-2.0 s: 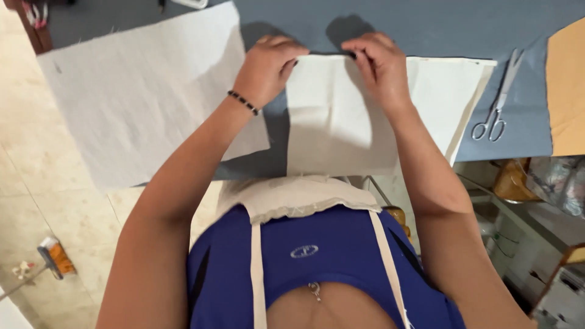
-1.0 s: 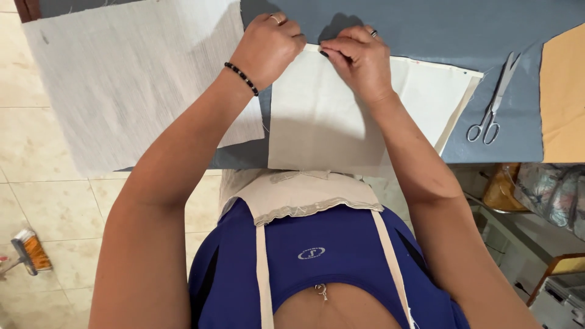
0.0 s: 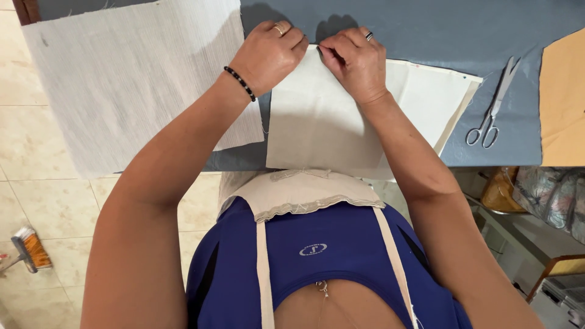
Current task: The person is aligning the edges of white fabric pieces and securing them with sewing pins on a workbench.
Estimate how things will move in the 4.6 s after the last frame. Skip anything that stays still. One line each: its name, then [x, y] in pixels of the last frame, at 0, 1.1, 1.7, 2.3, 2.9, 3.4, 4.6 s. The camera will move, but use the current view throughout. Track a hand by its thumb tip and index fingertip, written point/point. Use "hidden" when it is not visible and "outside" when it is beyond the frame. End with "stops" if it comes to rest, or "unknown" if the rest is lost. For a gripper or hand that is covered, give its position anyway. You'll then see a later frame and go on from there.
left hand: [286, 39]/[298, 44] [274, 40]/[289, 36] [281, 39]/[288, 43] [275, 40]/[285, 41] [276, 40]/[286, 41] [269, 44]/[278, 39] [263, 33]/[275, 32]
right hand: [325, 42]/[326, 46] [333, 49]/[315, 46] [336, 48]/[314, 46] [345, 49]/[330, 47] [319, 42]/[301, 42] [315, 40]/[291, 39] [306, 40]/[306, 36]

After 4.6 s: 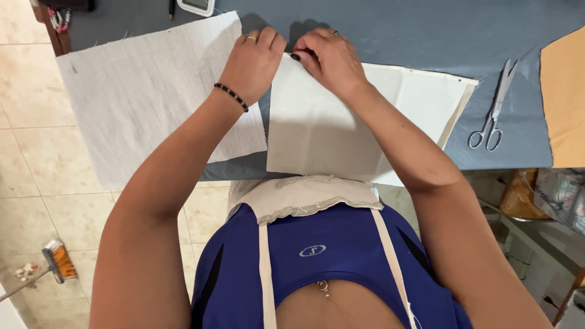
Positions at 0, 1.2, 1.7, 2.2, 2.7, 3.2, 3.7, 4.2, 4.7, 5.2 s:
cream-white fabric piece with folded hem: [362, 122] [356, 118] [355, 118] [352, 116] [348, 114] [341, 114] [340, 111] [344, 116] [341, 114] [363, 118]
left hand: [263, 50]/[274, 49] [280, 53]/[285, 48] [277, 46]/[296, 45] [284, 44]/[294, 44] [288, 65]/[297, 44] [282, 69]/[296, 45] [291, 69]/[298, 45] [293, 71]/[302, 52] [291, 67]/[304, 51] [289, 65]/[298, 56]
right hand: [302, 54]/[301, 51] [316, 58]/[315, 53] [320, 51]/[316, 49] [326, 46]/[313, 49] [326, 57]/[311, 46] [335, 52]/[320, 53] [342, 57]/[319, 53] outside outside [323, 33]/[322, 40]

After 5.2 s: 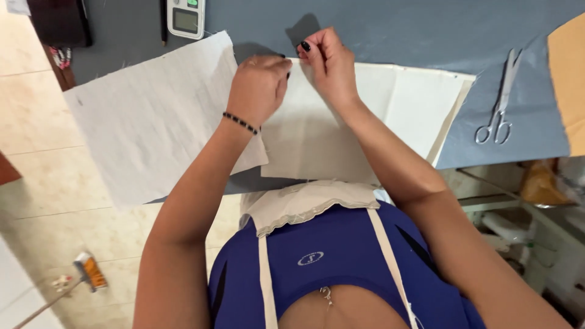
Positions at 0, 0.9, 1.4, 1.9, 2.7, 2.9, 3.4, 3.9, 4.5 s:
sewing pin: [298, 47] [295, 59] [292, 61] [300, 64] [302, 66] [302, 67] [301, 69] [297, 62] hidden
left hand: [280, 75]/[289, 65] [273, 59]/[281, 63] [280, 61]/[284, 67] [282, 61]/[286, 67] [285, 66]/[293, 65] [283, 68]/[295, 65] [291, 67]/[298, 66] [270, 59]/[269, 51] [266, 60]/[267, 50]
right hand: [309, 43]/[309, 50] [306, 55]/[308, 58] [301, 58]/[303, 60] [308, 64]/[305, 65] [313, 69]/[309, 71] [314, 70]/[309, 71] [309, 71]/[309, 65] [307, 71]/[312, 51] [449, 98]/[459, 88]

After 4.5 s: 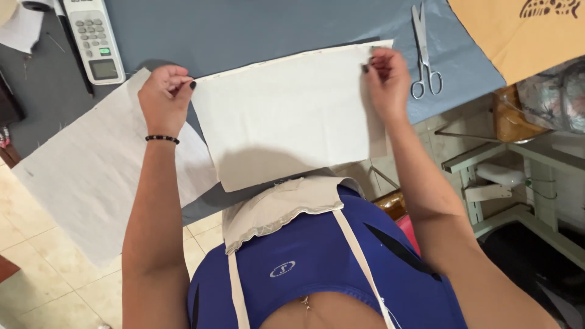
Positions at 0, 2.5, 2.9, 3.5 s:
cream-white fabric piece with folded hem: [292, 115] [280, 111] [280, 111] [291, 111]
left hand: [188, 83]/[185, 73] [177, 204]/[178, 194] [168, 220]/[177, 208] [202, 79]/[185, 65]
right hand: [367, 65]/[370, 53] [584, 172]/outside [392, 158]/[390, 149] [383, 112]/[390, 104]

